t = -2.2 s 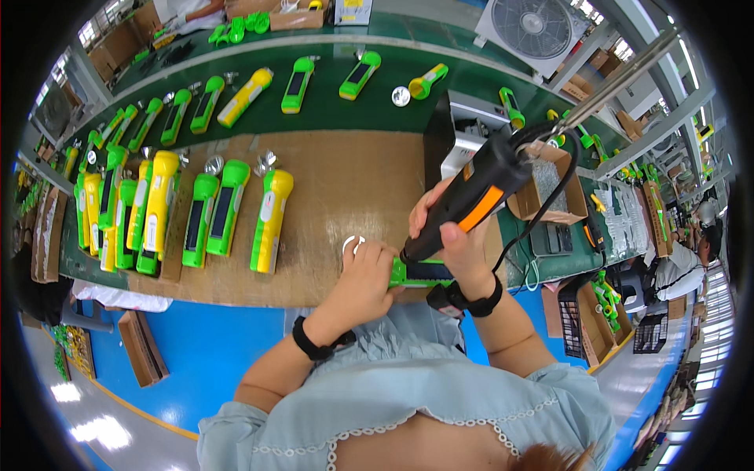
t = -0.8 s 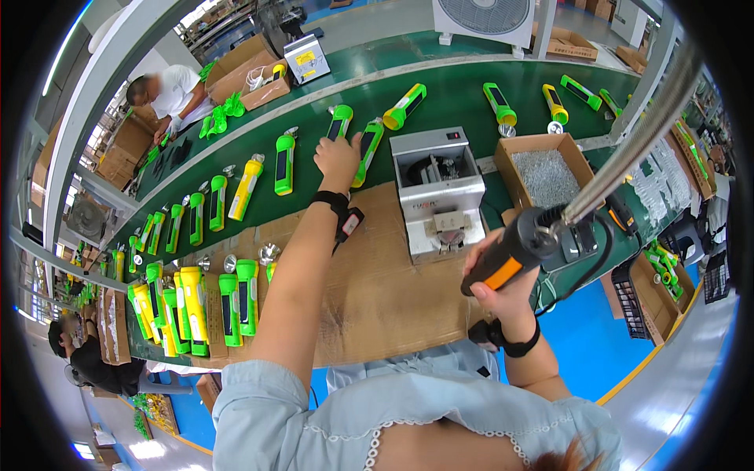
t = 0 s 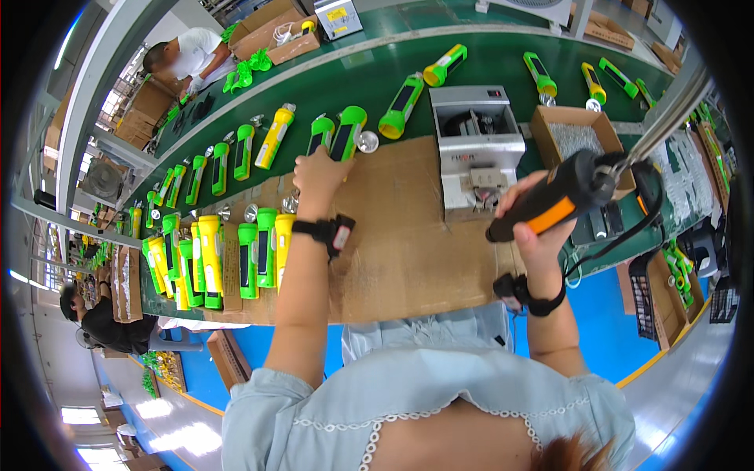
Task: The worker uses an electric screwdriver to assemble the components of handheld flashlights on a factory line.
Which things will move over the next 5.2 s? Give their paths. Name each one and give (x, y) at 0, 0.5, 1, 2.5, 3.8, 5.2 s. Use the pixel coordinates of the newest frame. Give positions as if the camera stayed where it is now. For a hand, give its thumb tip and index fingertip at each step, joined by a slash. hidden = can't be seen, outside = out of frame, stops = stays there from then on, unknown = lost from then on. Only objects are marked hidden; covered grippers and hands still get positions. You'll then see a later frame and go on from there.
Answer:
black and orange electric screwdriver: (551, 198) (569, 151) (540, 164) (501, 261) (484, 219) (502, 240)
green and yellow solar flashlight: (348, 133) (327, 214) (359, 248) (405, 274) (405, 275) (427, 264)
green and yellow solar flashlight: (318, 139) (301, 212) (299, 228) stops
left hand: (352, 167)/(324, 157) (337, 245)/(306, 240) (374, 283)/(370, 250) (440, 286)/(426, 257) (436, 285)/(426, 257) (415, 283)/(407, 255)
right hand: (505, 229)/(529, 178) (550, 144)/(553, 129) (527, 155)/(522, 138) (490, 294)/(493, 232) (451, 242)/(458, 208) (483, 260)/(482, 208)

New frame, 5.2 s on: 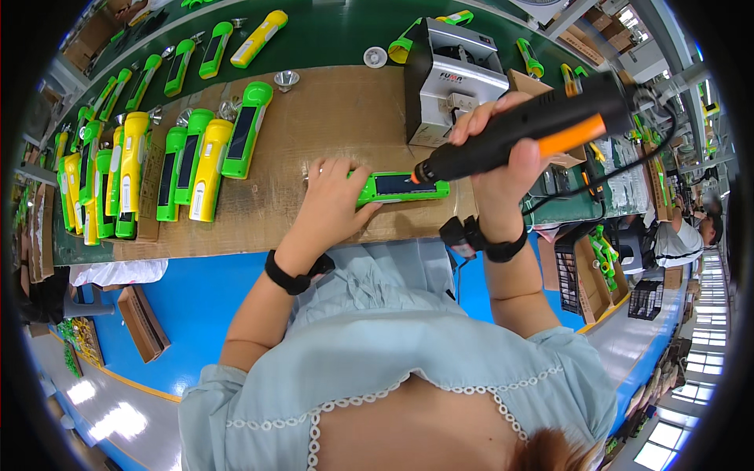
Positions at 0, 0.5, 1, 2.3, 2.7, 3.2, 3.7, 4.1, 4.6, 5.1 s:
black and orange electric screwdriver: (528, 130) (475, 143) (476, 145) (561, 92) (528, 98) (462, 95) (446, 95) (440, 98) (558, 137) (513, 149)
green and yellow solar flashlight: (389, 187) (372, 188) (371, 188) (397, 193) (396, 191) (385, 192) (380, 188) (381, 187) (354, 191) (390, 35)
left hand: (374, 206)/(369, 173) (379, 205)/(375, 170) (376, 204)/(373, 170) (369, 213)/(369, 178) (369, 210)/(370, 175) (369, 209)/(372, 175) (369, 208)/(370, 171) (371, 208)/(368, 171) (339, 234)/(326, 199) (322, 37)/(306, 27)
right hand: (517, 139)/(501, 104) (435, 173)/(443, 125) (457, 178)/(454, 118) (544, 78)/(550, 71) (525, 83)/(513, 76) (423, 105)/(425, 87) (404, 113)/(410, 95) (382, 132)/(395, 110) (561, 183)/(527, 111) (464, 180)/(488, 131)

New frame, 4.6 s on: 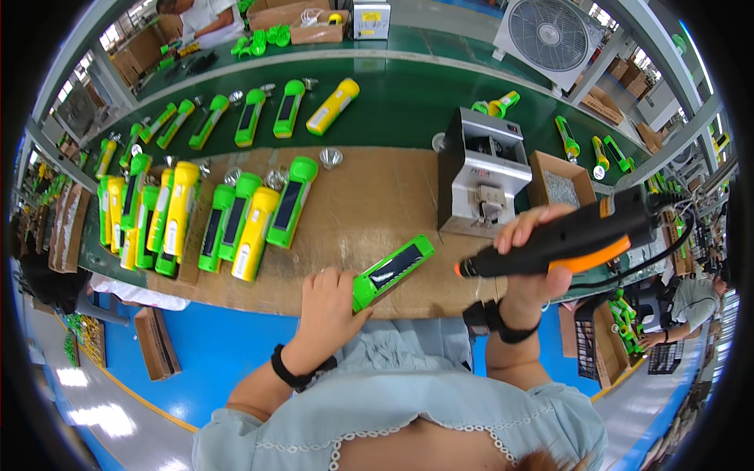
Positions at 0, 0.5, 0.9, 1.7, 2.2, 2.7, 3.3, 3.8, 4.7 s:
black and orange electric screwdriver: (563, 239) (528, 241) (551, 244) (550, 179) (571, 203) (562, 170) (539, 270) (533, 271) (577, 230)
green and yellow solar flashlight: (386, 274) (436, 123) stops
green and yellow solar flashlight: (332, 106) (332, 106) (365, 116) (368, 229) (405, 277) (402, 276) stops
left hand: (368, 306)/(359, 275) (362, 110)/(347, 99) (362, 140)/(362, 119) (351, 255)/(380, 234) (425, 293)/(428, 264) (428, 289)/(431, 260) (429, 289)/(433, 256) stops
right hand: (559, 283)/(540, 212) (482, 271)/(507, 224) (518, 261)/(534, 224) (541, 163)/(551, 154) (551, 197)/(546, 174) (547, 159)/(540, 155) (536, 296)/(523, 242) (524, 302)/(518, 242) (561, 245)/(561, 206)

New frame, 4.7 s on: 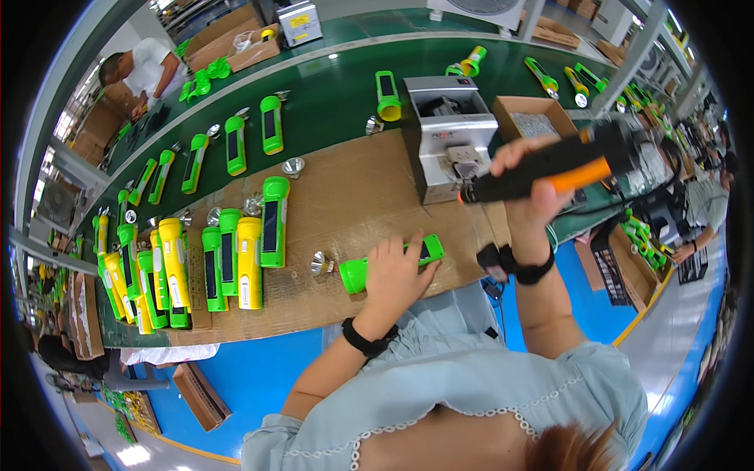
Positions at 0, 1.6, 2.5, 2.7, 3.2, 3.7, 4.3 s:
black and orange electric screwdriver: (554, 166) (499, 162) (472, 173) (476, 173) (535, 113) (514, 183) (470, 219)
green and yellow solar flashlight: (391, 264) (392, 267) (393, 268) (392, 262) (386, 268) (415, 255) (409, 254)
left hand: (433, 262)/(422, 232) (432, 265)/(422, 236) (430, 269)/(423, 236) (431, 266)/(422, 231) (378, 279)/(363, 248) (407, 273)/(397, 245) (415, 268)/(406, 241)
right hand: (539, 187)/(531, 145) (482, 177)/(469, 156) (443, 197)/(439, 176) (456, 197)/(450, 169) (523, 100)/(518, 89) (532, 196)/(496, 156) (463, 258)/(445, 197)

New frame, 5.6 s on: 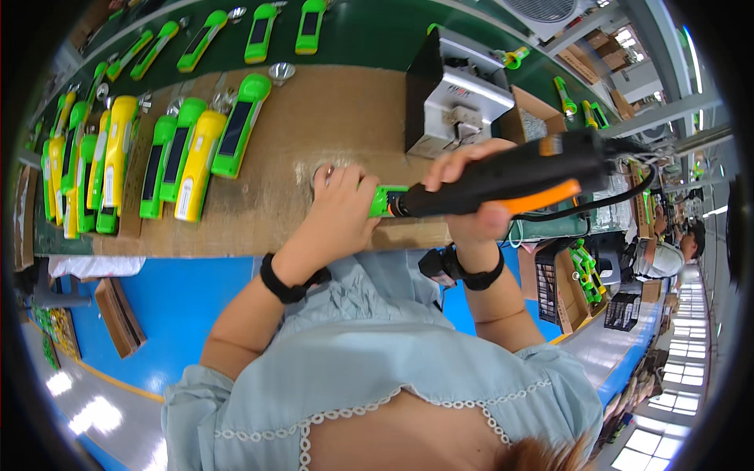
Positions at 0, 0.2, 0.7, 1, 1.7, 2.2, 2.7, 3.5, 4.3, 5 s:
black and orange electric screwdriver: (504, 177) (588, 153) (556, 100) (538, 140) (472, 118) (510, 128) (558, 152) (564, 101) (544, 187) (526, 198)
green and yellow solar flashlight: (383, 201) (408, 204) (416, 202) (411, 204) (394, 202) (401, 202) (413, 31) stops
green and yellow solar flashlight: (310, 26) (310, 26) (310, 26) (310, 26) (310, 26) (310, 26) (310, 26) (375, 52) (408, 209) (359, 207)
left hand: (375, 220)/(376, 185) (371, 222)/(377, 187) (354, 221)/(372, 185) (360, 219)/(375, 184) (366, 219)/(374, 178) (354, 226)/(350, 193) (375, 39)/(349, 29) (341, 99)/(346, 73) (391, 225)/(391, 191) (392, 224)/(392, 188)
right hand: (495, 215)/(482, 151) (603, 162)/(581, 120) (543, 81)/(537, 83) (538, 148)/(510, 109) (430, 135)/(424, 111) (482, 143)/(476, 103) (524, 160)/(532, 130) (534, 88)/(545, 85) (519, 218)/(507, 151) (535, 230)/(504, 155)

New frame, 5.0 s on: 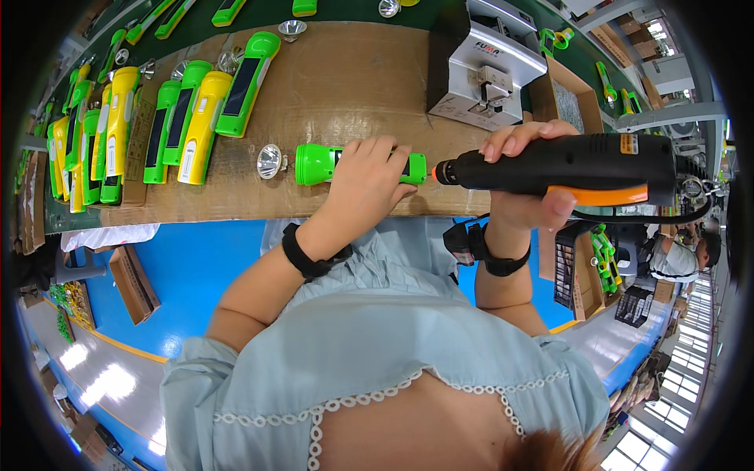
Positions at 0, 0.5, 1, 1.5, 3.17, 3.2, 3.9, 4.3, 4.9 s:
black and orange electric screwdriver: (560, 170) (536, 175) (524, 161) (524, 143) (551, 112) (550, 111) (510, 95) (616, 110) (570, 150)
green and yellow solar flashlight: (360, 166) (362, 169) (362, 171) (365, 168) (360, 174) (360, 174) (360, 169) (366, 168) (405, 160)
left hand: (409, 189)/(410, 150) (410, 190)/(411, 152) (411, 192)/(409, 155) (413, 192)/(418, 157) (412, 193)/(415, 161) (412, 193)/(415, 161) (414, 189)/(412, 155) (362, 184)/(357, 143) (390, 178)/(390, 141)
right hand: (570, 209)/(536, 119) (529, 214)/(510, 134) (501, 199)/(492, 132) (495, 179)/(490, 120) (552, 131)/(518, 89) (547, 128)/(514, 88) (468, 115)/(473, 97) (599, 90)/(601, 83) (570, 182)/(538, 113)

